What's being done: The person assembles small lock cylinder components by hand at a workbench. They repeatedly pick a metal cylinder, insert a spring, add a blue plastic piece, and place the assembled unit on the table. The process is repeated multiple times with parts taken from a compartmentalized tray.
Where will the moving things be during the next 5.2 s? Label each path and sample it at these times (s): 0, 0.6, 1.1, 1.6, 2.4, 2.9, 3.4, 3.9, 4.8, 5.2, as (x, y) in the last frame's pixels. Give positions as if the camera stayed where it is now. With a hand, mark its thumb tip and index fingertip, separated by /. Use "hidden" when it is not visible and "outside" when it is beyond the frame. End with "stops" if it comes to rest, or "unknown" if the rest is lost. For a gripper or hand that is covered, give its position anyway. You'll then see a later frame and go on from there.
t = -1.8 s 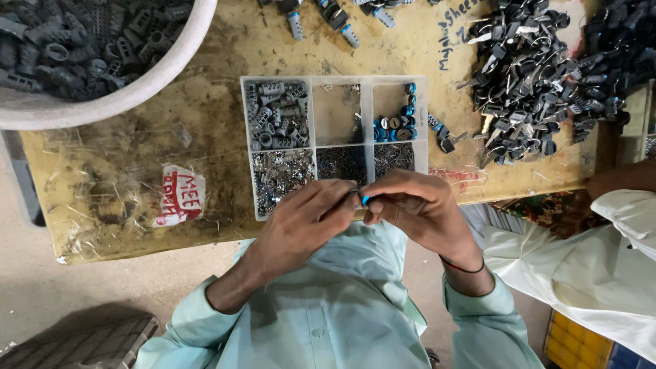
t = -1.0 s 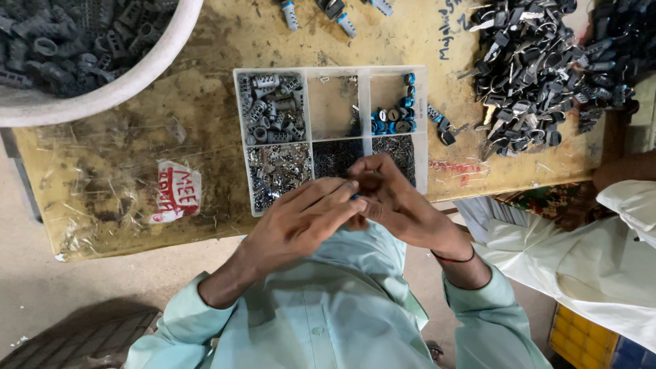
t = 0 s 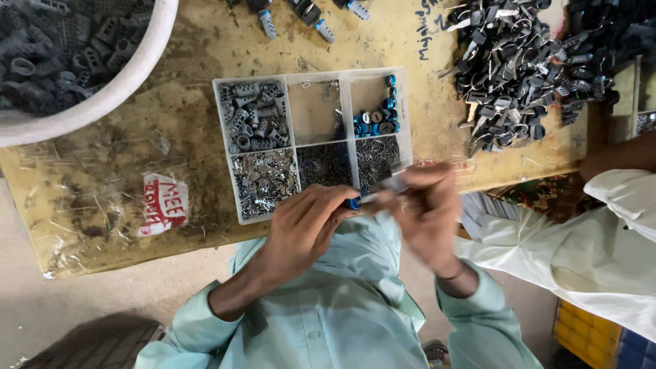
grey metal lock cylinder: (344, 205) (334, 218) hidden hidden hidden hidden hidden hidden hidden hidden
blue lock cap: (354, 203) (347, 219) hidden hidden hidden hidden hidden hidden hidden hidden
black keys with lock cylinder: (391, 186) (332, 190) hidden hidden hidden hidden hidden hidden hidden hidden
small metal shutter piece: hidden hidden hidden (267, 200) (341, 198) (331, 192) (338, 197) (331, 181) (340, 182) (342, 188)
left hand: (349, 214)/(348, 189) (343, 226)/(338, 214) (293, 196)/(278, 201) (279, 193)/(271, 188) (330, 200)/(339, 186) (321, 192)/(326, 184) (332, 201)/(332, 194) (328, 187)/(328, 179) (331, 182)/(339, 181) (337, 192)/(341, 186)
right hand: (386, 193)/(412, 176) (346, 259)/(362, 204) (374, 158)/(389, 129) (341, 187)/(336, 173) (349, 201)/(345, 201) (354, 181)/(347, 174) (340, 198)/(340, 172) (376, 175)/(382, 168) (348, 191)/(353, 180) (350, 195)/(356, 183)

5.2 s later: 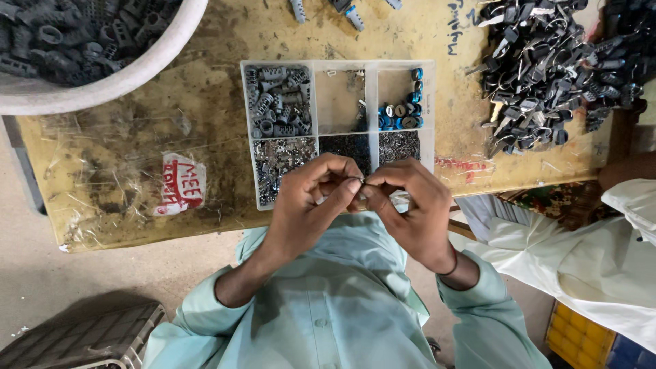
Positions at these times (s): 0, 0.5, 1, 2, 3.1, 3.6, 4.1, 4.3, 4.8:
small metal shutter piece: (362, 181) (329, 166) (329, 168) (331, 169) (333, 173) (337, 167) (338, 176) stops
left hand: (356, 185)/(361, 179) (324, 165)/(332, 166) (322, 168)/(329, 167) (323, 171)/(328, 169) (326, 174)/(331, 175) (330, 171)/(333, 169) (333, 177)/(335, 176) stops
right hand: (368, 189)/(376, 177) (394, 225)/(385, 213) (340, 209)/(331, 195) (339, 210)/(334, 200) (369, 235)/(367, 223) (369, 170)/(374, 164) (377, 170)/(385, 156) (370, 172)/(369, 162) (367, 168)/(370, 159)

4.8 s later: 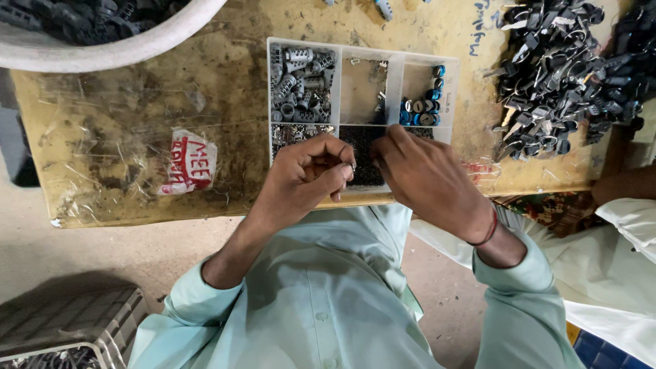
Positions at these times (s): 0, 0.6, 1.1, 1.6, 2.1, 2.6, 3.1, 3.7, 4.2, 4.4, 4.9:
small metal shutter piece: (353, 166) (353, 167) (353, 168) (356, 169) (356, 169) (344, 176) (353, 185) (346, 176) (355, 179) (358, 179) hidden
grey metal lock cylinder: hidden hidden hidden hidden hidden hidden hidden (357, 160) (364, 175) (368, 177) (362, 182)
left hand: (347, 168)/(348, 167) (348, 169)/(349, 168) (348, 170)/(350, 167) (350, 172)/(352, 168) (350, 171)/(351, 167) (337, 178)/(340, 175) (347, 184)/(351, 184) (338, 177)/(342, 173) (350, 181)/(346, 183) (354, 181)/(347, 184) (351, 183)/(342, 188)
right hand: (380, 163)/(383, 153) (383, 171)/(383, 158) (390, 163)/(373, 157) (389, 160)/(368, 156) (396, 172)/(398, 160) (429, 156)/(428, 147) (321, 74)/(325, 61) (367, 161)/(366, 143) (368, 180)/(364, 154) (376, 177)/(364, 157) (385, 185)/(361, 167)

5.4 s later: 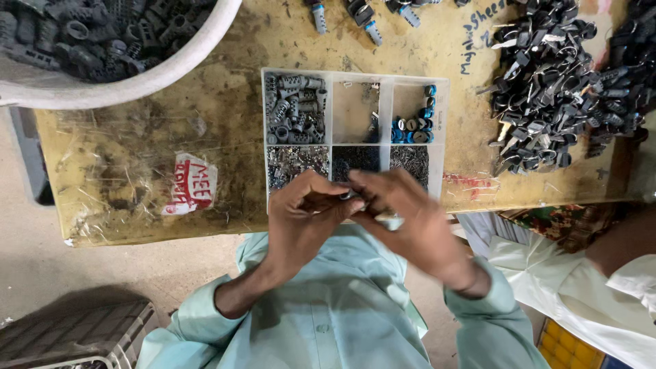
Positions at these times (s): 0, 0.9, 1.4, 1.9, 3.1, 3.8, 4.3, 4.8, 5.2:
grey metal lock cylinder: (348, 192) (367, 190) (366, 195) (361, 199) (363, 199) (356, 211) (467, 124) stops
blue lock cap: hidden (390, 185) (382, 190) (365, 200) (369, 201) (424, 164) (468, 136) stops
pair of black-headed keys: hidden hidden hidden hidden (409, 195) (382, 213) (470, 151) stops
left hand: (356, 201)/(346, 192) (351, 209)/(360, 199) (353, 217)/(356, 208) (350, 218)/(366, 199) (364, 211)/(371, 189) (364, 231)/(368, 194) (305, 188)/(302, 186) (319, 193)/(318, 176) (358, 193)/(366, 184)
right hand: (358, 217)/(358, 175) (393, 198)/(387, 175) (395, 194)/(383, 183) (376, 201)/(380, 191) (409, 197)/(401, 179) (409, 235)/(395, 172) (391, 175)/(388, 155) (365, 185)/(364, 174) (384, 196)/(380, 191)

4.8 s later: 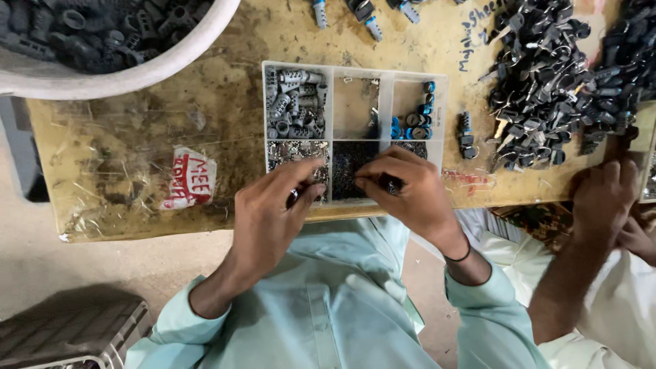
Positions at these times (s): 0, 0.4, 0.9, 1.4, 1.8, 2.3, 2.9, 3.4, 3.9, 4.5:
small metal shutter piece: hidden (371, 192) (366, 195) (363, 213) (359, 204) (357, 202) (371, 211) (368, 214) (344, 204) (338, 195)
left hand: (318, 189)/(317, 172) (357, 189)/(365, 180) (358, 198)/(366, 184) (356, 217)/(359, 210) (355, 207)/(357, 201) (351, 205)/(352, 197) (362, 212)/(366, 207) (363, 216)/(364, 209) (340, 206)/(343, 201) (329, 196)/(329, 191)
right hand: (363, 182)/(362, 171) (383, 193)/(379, 188) (370, 197)/(370, 191) (370, 214)/(372, 184) (393, 191)/(399, 186) (408, 180)/(415, 172) (376, 224)/(382, 217) (366, 216)/(376, 205) (355, 177)/(357, 163) (361, 176)/(347, 160)

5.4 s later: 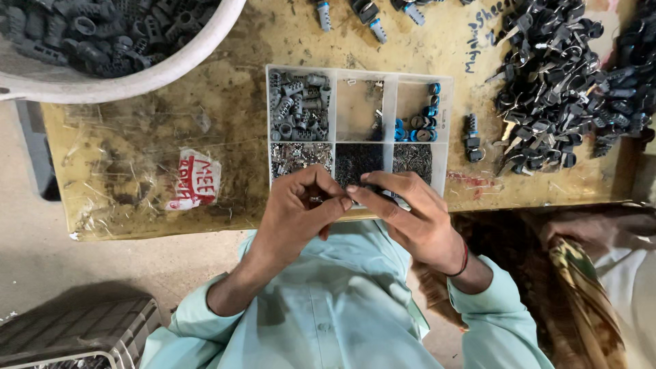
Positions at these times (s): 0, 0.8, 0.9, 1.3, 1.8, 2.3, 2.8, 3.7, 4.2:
grey metal lock cylinder: (472, 123) (472, 123) (472, 123) (472, 123) (472, 123) (472, 123) (471, 128) (396, 169) (370, 161)
blue lock cap: (473, 134) (473, 134) (473, 134) (473, 134) (473, 134) (473, 134) (470, 136) (402, 172) (375, 170)
pair of black-headed keys: (475, 150) (475, 150) (475, 150) (475, 150) (475, 150) (475, 150) (471, 148) (416, 187) (382, 188)
grey metal lock cylinder: (356, 199) (362, 199) (366, 204) (371, 196) (372, 197) (365, 206) (361, 196) (372, 199) (362, 199)
blue lock cap: hidden hidden hidden (408, 176) (386, 194) (372, 207) (373, 196) (383, 200) (376, 201)
left hand: (344, 202)/(338, 204) (355, 207)/(357, 195) (359, 212)/(361, 200) (359, 211)/(371, 199) (352, 219)/(370, 202) (370, 214)/(377, 187) (371, 204)/(373, 184) (381, 209)/(380, 186) (379, 212)/(370, 179)
right hand: (379, 205)/(358, 190) (396, 177)/(392, 168) (422, 130)/(421, 120) (414, 176)/(403, 160) (397, 196)/(386, 185) (373, 202)/(376, 185) (477, 157)/(485, 146) (425, 200)/(441, 188) (366, 238)/(395, 197)

